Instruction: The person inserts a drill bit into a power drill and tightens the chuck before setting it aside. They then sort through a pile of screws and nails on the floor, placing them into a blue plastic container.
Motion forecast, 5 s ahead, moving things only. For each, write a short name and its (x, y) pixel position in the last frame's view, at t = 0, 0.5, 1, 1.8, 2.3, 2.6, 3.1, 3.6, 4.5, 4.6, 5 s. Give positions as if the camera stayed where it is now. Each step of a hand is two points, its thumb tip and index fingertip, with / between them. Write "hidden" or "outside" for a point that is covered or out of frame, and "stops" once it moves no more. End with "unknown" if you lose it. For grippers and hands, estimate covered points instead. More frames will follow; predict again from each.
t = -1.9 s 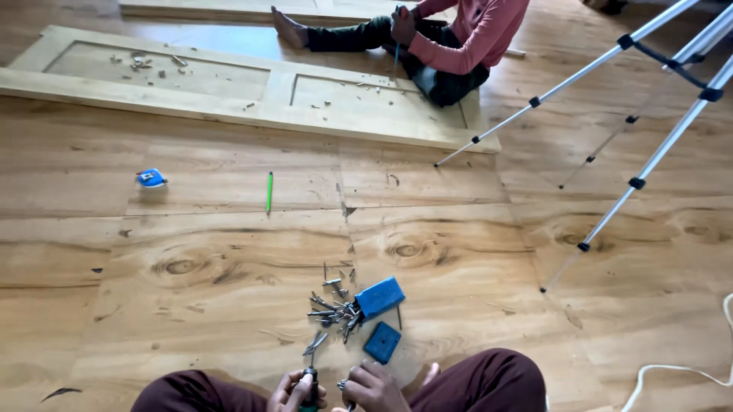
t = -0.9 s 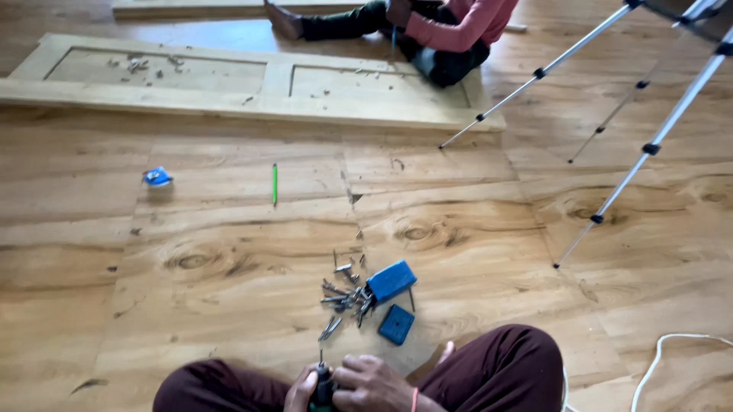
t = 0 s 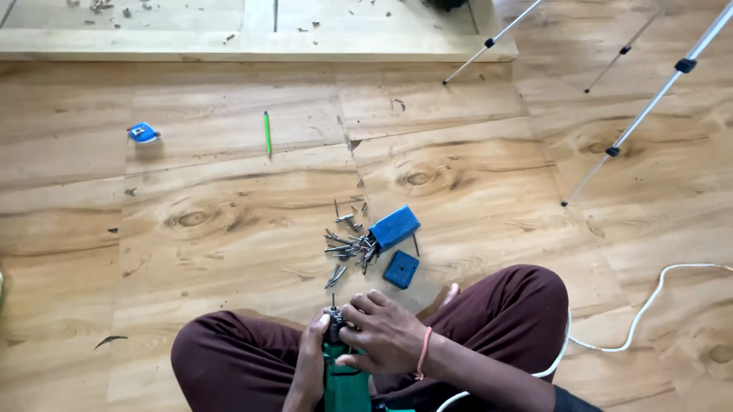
green power drill: (346, 380) (352, 386) (353, 383) (408, 381) (406, 358) (408, 363) (408, 368) (407, 371) (397, 356) (396, 355) (393, 350)
metal chuck key: (341, 322) (346, 316) (352, 309) hidden hidden hidden hidden hidden hidden (412, 315) (416, 311)
left hand: (327, 316)/(344, 314) (329, 308)/(345, 309) (330, 306)/(350, 308) (392, 332)/(421, 331) (396, 341)/(417, 347) (405, 315)/(423, 322) (408, 314)/(422, 323) (408, 311)/(421, 322) (400, 330)/(410, 334) unknown
right hand: (339, 364)/(353, 334) (345, 362)/(358, 332) (351, 352)/(365, 325) (405, 377)/(404, 341) (405, 356)/(414, 334) (411, 354)/(423, 341) (414, 347)/(420, 334) (408, 341)/(418, 331) (412, 337)/(409, 335) (415, 336)/(418, 326) (406, 343)/(417, 323)

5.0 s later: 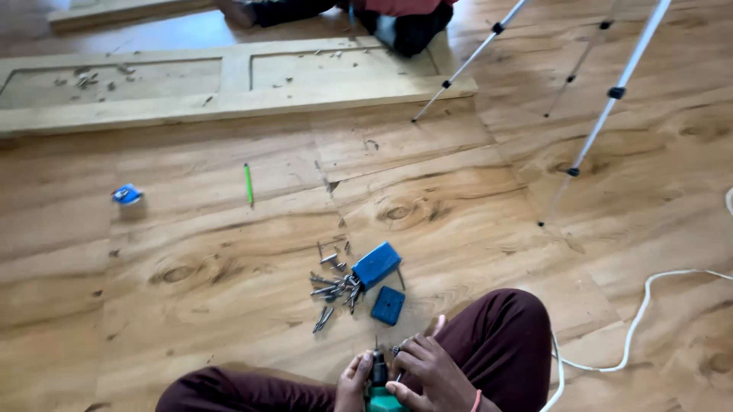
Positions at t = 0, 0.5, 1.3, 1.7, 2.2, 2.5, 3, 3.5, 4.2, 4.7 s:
green power drill: (385, 402) outside outside outside outside outside outside outside outside outside
metal chuck key: (397, 353) (383, 373) hidden hidden (377, 365) (384, 363) hidden hidden hidden hidden
left hand: (367, 355)/(376, 352) (363, 362)/(379, 367) (368, 364)/(381, 363) (366, 360)/(381, 364) (366, 362)/(378, 369) (370, 358)/(386, 366) (370, 359)/(386, 367) (374, 357)/(391, 369) stops
right hand: (390, 387)/(400, 366) (380, 402)/(387, 379) (383, 405)/(393, 382) (381, 365)/(391, 383) (379, 398)/(392, 384) (388, 398)/(394, 380) (386, 408)/(392, 377) (382, 411)/(389, 384) (369, 401)/(381, 382) (369, 408)/(381, 383)

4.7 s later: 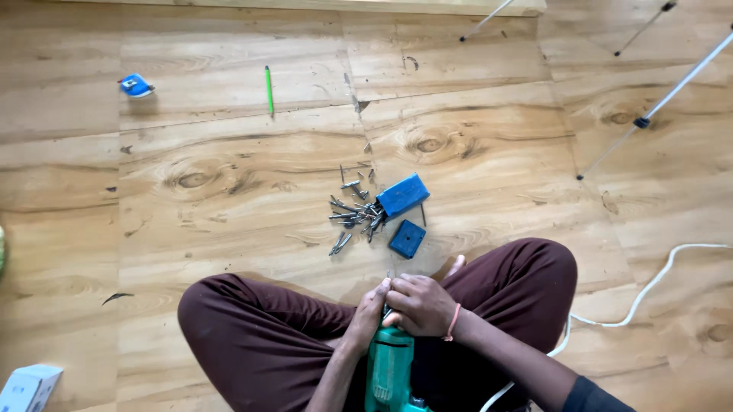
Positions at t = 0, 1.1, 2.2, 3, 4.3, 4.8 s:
green power drill: (391, 368) (325, 307) (219, 245) (204, 244) (204, 230) (204, 230)
metal chuck key: hidden (478, 236) hidden (397, 183) (391, 173) (409, 181)
bunch of drill bits and screws: (359, 214) (359, 214) (359, 214) (359, 214) (377, 192) (414, 183)
left hand: (386, 280)/(403, 290) (308, 281)/(326, 289) (232, 169)/(231, 188) (268, 197)/(237, 173) (363, 198)/(369, 185) (407, 173)/(406, 171)
right hand: (385, 322)/(397, 300) (489, 239)/(481, 256) (327, 299)/(332, 297) (404, 223)/(392, 186) (381, 214)/(383, 178) (398, 219)/(399, 186)

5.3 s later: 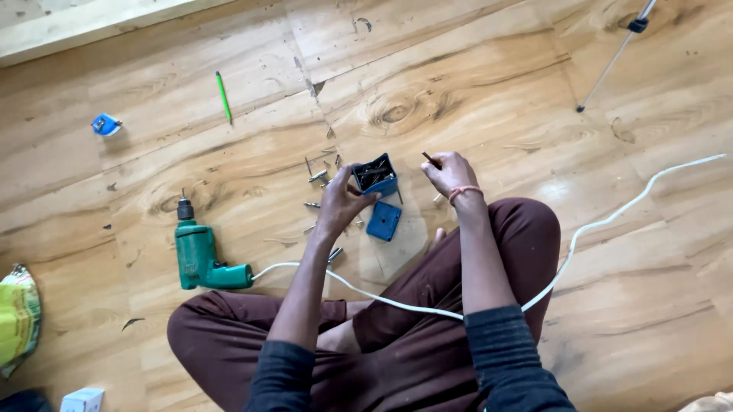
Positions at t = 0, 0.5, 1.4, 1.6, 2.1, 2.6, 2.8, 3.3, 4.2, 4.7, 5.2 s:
metal chuck key: (432, 161) (441, 163) (541, 133) (508, 152) (466, 158) (427, 164) (411, 166) hidden hidden hidden hidden
blue plastic container: (376, 177) (362, 165) (378, 162) stops
bunch of drill bits and screws: (373, 173) (360, 161) (376, 156) (376, 156) (376, 156) (376, 156) (376, 156) hidden hidden hidden hidden
small bunch of metal bits: (336, 254) (334, 250) (330, 242) (329, 239) (327, 238) (305, 232) (299, 229) (368, 148) hidden hidden hidden
thin dark drill bit: (400, 196) (400, 196) (400, 196) (400, 196) (400, 196) (400, 196) (400, 196) (400, 196) (405, 158) (391, 138) (378, 147)
left hand: (380, 201)/(361, 167) (367, 185)/(346, 159) (341, 245)/(322, 225) (336, 241)/(324, 233) (330, 243)/(321, 238) (307, 226)/(310, 228) (300, 217)/(304, 219) (373, 152)/(367, 151) (326, 241)/(320, 242) (378, 162)/(372, 156) (378, 189)/(343, 157)
right hand: (422, 168)/(427, 170) (436, 168)/(442, 173) (523, 127)/(526, 134) (518, 137)/(507, 137) (455, 234)/(461, 222) (404, 180)/(411, 179) (388, 165)/(394, 149) (414, 163)/(418, 164) (406, 161)/(411, 163) (405, 141)/(402, 135) (382, 136)/(381, 133)

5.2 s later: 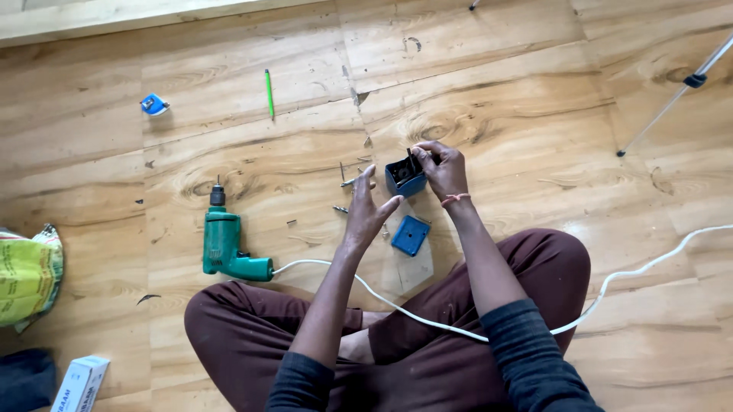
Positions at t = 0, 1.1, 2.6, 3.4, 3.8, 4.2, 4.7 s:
blue plastic container: (405, 176) (413, 200) (419, 185) stops
blue plastic lid: (410, 235) (410, 235) (408, 257) (411, 283) stops
handful of screws and nails: (346, 195) (346, 195) (346, 195) (365, 167) (349, 165) (351, 203) (374, 213)
left hand: (402, 200)/(374, 166) (416, 217)/(400, 187) (400, 247)/(347, 208) (386, 167)/(364, 139) (366, 162)/(359, 162) (349, 186)/(321, 177) (391, 217)/(371, 199)
right hand: (414, 152)/(412, 148) (425, 175)/(420, 182) (405, 234)/(406, 227) (391, 264)/(401, 255) (394, 246)/(399, 237) (405, 240)/(416, 209) (392, 242)/(392, 221)

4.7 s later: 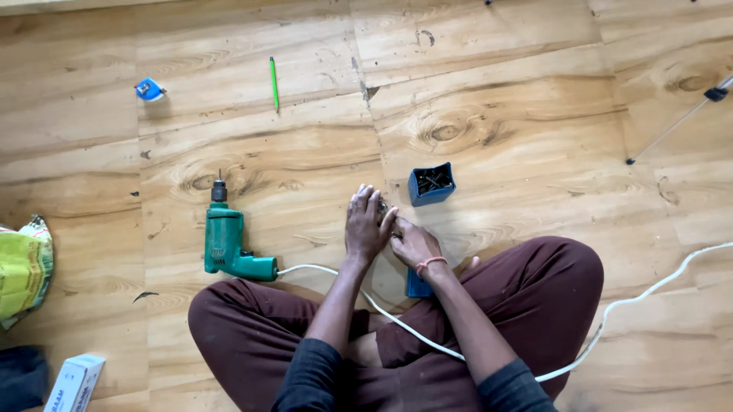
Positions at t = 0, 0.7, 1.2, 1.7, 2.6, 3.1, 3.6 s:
metal chuck key: hidden hidden (440, 220) (443, 243) stops
handful of screws and nails: (379, 207) (369, 210) (366, 209) (362, 214) (410, 239) (400, 242) (391, 223)
left hand: (396, 211)/(376, 192) (389, 209)/(381, 207) (383, 204)/(374, 211) (368, 197)/(371, 214) (342, 248)/(339, 212) (350, 236)/(347, 230) (389, 227)/(382, 214)
right hand: (395, 237)/(396, 216) (407, 217)/(406, 209) (433, 225)/(437, 222) (404, 211)/(385, 217) (418, 212)/(411, 220) (410, 219)/(399, 219) (398, 212)/(387, 214)

